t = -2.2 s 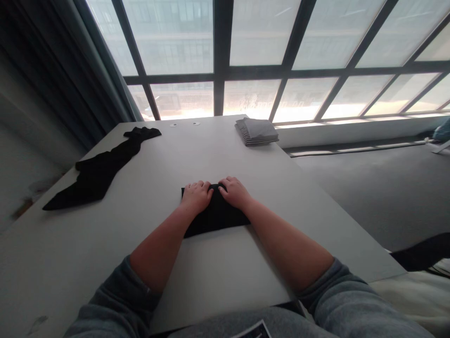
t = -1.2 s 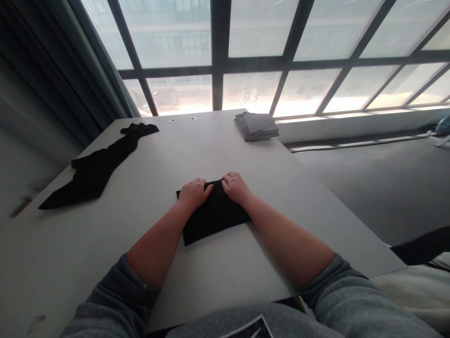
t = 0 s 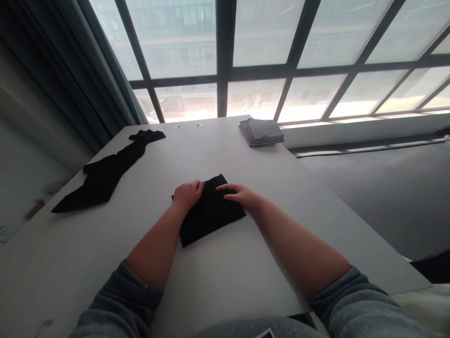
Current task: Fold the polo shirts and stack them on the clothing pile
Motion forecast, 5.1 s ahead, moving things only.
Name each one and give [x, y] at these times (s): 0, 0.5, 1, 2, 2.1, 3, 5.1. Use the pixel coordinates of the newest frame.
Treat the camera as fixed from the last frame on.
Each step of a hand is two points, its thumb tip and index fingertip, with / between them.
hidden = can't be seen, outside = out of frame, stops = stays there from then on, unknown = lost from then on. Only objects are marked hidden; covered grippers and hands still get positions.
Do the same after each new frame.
folded black polo shirt: [210, 209] [213, 221] [212, 222] [212, 222] [211, 222] [214, 222] [262, 126]
left hand: [203, 182]/[200, 188] [208, 190]/[206, 197] [207, 188]/[207, 196] [207, 189]/[206, 196] [207, 189]/[206, 196] [207, 190]/[207, 195] [205, 187]/[205, 192]
right hand: [224, 198]/[216, 189] [225, 203]/[216, 195] [223, 205]/[213, 196] [222, 203]/[213, 195] [222, 203]/[213, 194] [229, 203]/[219, 190] [262, 129]/[266, 124]

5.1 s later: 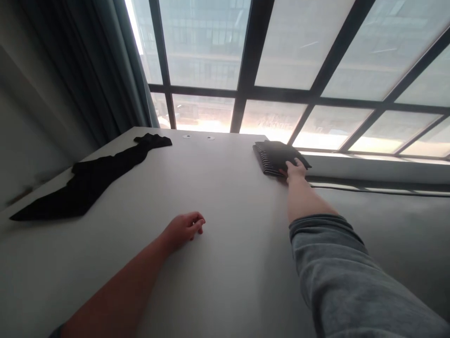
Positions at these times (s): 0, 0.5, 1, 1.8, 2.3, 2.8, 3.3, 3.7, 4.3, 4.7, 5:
black polo shirt with white logo: [98, 177] [98, 177] [98, 177] [100, 173] [161, 191] [173, 202] [174, 203] [175, 201] [180, 204] stops
left hand: [204, 221]/[203, 226] [204, 219]/[204, 223] [186, 211]/[188, 212] [86, 207]/[91, 200] [192, 225]/[198, 215] [180, 257]/[185, 238] [184, 249]/[185, 245] [172, 233]/[171, 231] [175, 229]/[174, 224] [174, 230]/[183, 224] [172, 232]/[185, 225]
right hand: [283, 157]/[287, 151] [281, 174]/[291, 163] [262, 196]/[263, 189] [219, 257]/[216, 236] [207, 255]/[208, 223] [224, 240]/[219, 230] [226, 230]/[225, 227] [227, 232]/[225, 231] [231, 236]/[231, 231] [231, 234]/[232, 230] [220, 243]/[227, 232]

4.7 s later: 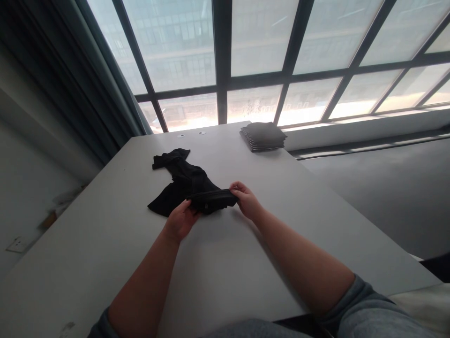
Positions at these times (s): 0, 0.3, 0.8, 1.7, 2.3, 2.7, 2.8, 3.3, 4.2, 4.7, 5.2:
left hand: [191, 199]/[197, 195] [190, 200]/[198, 195] [203, 205]/[197, 198] [194, 202]/[193, 201] [208, 216]/[211, 206] [204, 213]/[209, 211] [208, 213]/[212, 212] [207, 213]/[205, 215] [206, 213]/[206, 210] [189, 207]/[195, 206] [192, 210]/[195, 209]
right hand: [230, 191]/[231, 190] [224, 197]/[228, 192] [226, 192]/[227, 192] [227, 192]/[230, 192] [230, 191]/[233, 183] [214, 216]/[211, 208] [216, 214]/[214, 210] [227, 207]/[223, 206] [220, 209]/[217, 208] [218, 205]/[218, 209] [224, 220]/[221, 208]

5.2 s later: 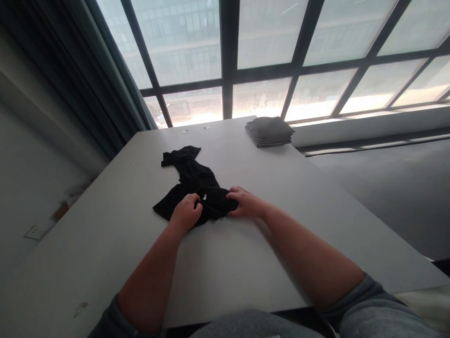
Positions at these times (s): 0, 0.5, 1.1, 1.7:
black polo shirt with white logo: [198, 186] [199, 187] [196, 187] [201, 202]
left hand: [197, 204]/[200, 203] [209, 210]/[207, 213] [200, 217]/[205, 216] [193, 234]/[181, 236]
right hand: [228, 215]/[225, 203] [234, 199]/[233, 187] [237, 207]/[235, 205] [244, 224]/[238, 219]

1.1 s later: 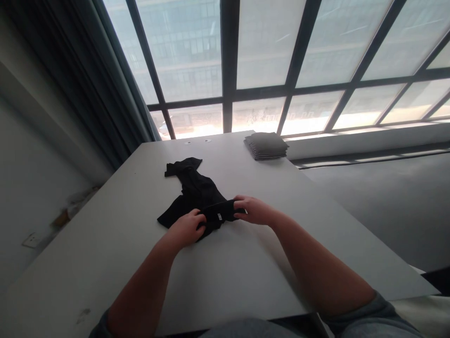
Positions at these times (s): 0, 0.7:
black polo shirt with white logo: [198, 196] [203, 210]
left hand: [201, 225]/[206, 224] [195, 240]/[185, 242]
right hand: [236, 216]/[234, 215] [241, 231]/[236, 227]

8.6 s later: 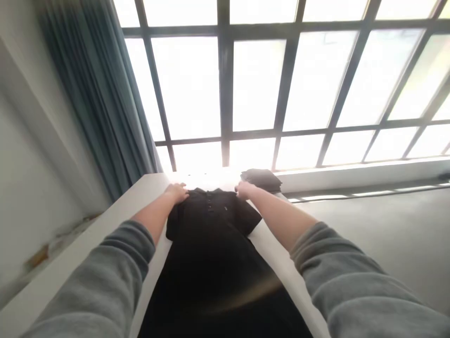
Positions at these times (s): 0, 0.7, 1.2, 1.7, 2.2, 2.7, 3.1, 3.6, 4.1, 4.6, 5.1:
black polo shirt with white logo: [214, 263] [214, 272] [213, 272] [212, 273] [212, 270] [218, 269] [218, 266] [215, 267] [213, 269] [218, 260] [218, 265]
left hand: [190, 194]/[190, 193] [178, 218]/[170, 215] [173, 219]/[165, 217] [169, 220]/[161, 219] [171, 218]/[163, 219] [249, 227]/[245, 222] [257, 235]/[255, 226] [261, 236]/[257, 227] [261, 236]/[258, 227] [251, 219]/[254, 223] [232, 215]/[230, 211]
right hand: [235, 197]/[234, 192] [244, 214]/[245, 207] [251, 215]/[251, 208] [255, 217]/[259, 209] [259, 214]/[258, 208] [265, 209]/[264, 206] [259, 213]/[261, 215] [260, 208]/[264, 210] [258, 207]/[258, 203] [250, 202]/[249, 195] [246, 215]/[244, 211]

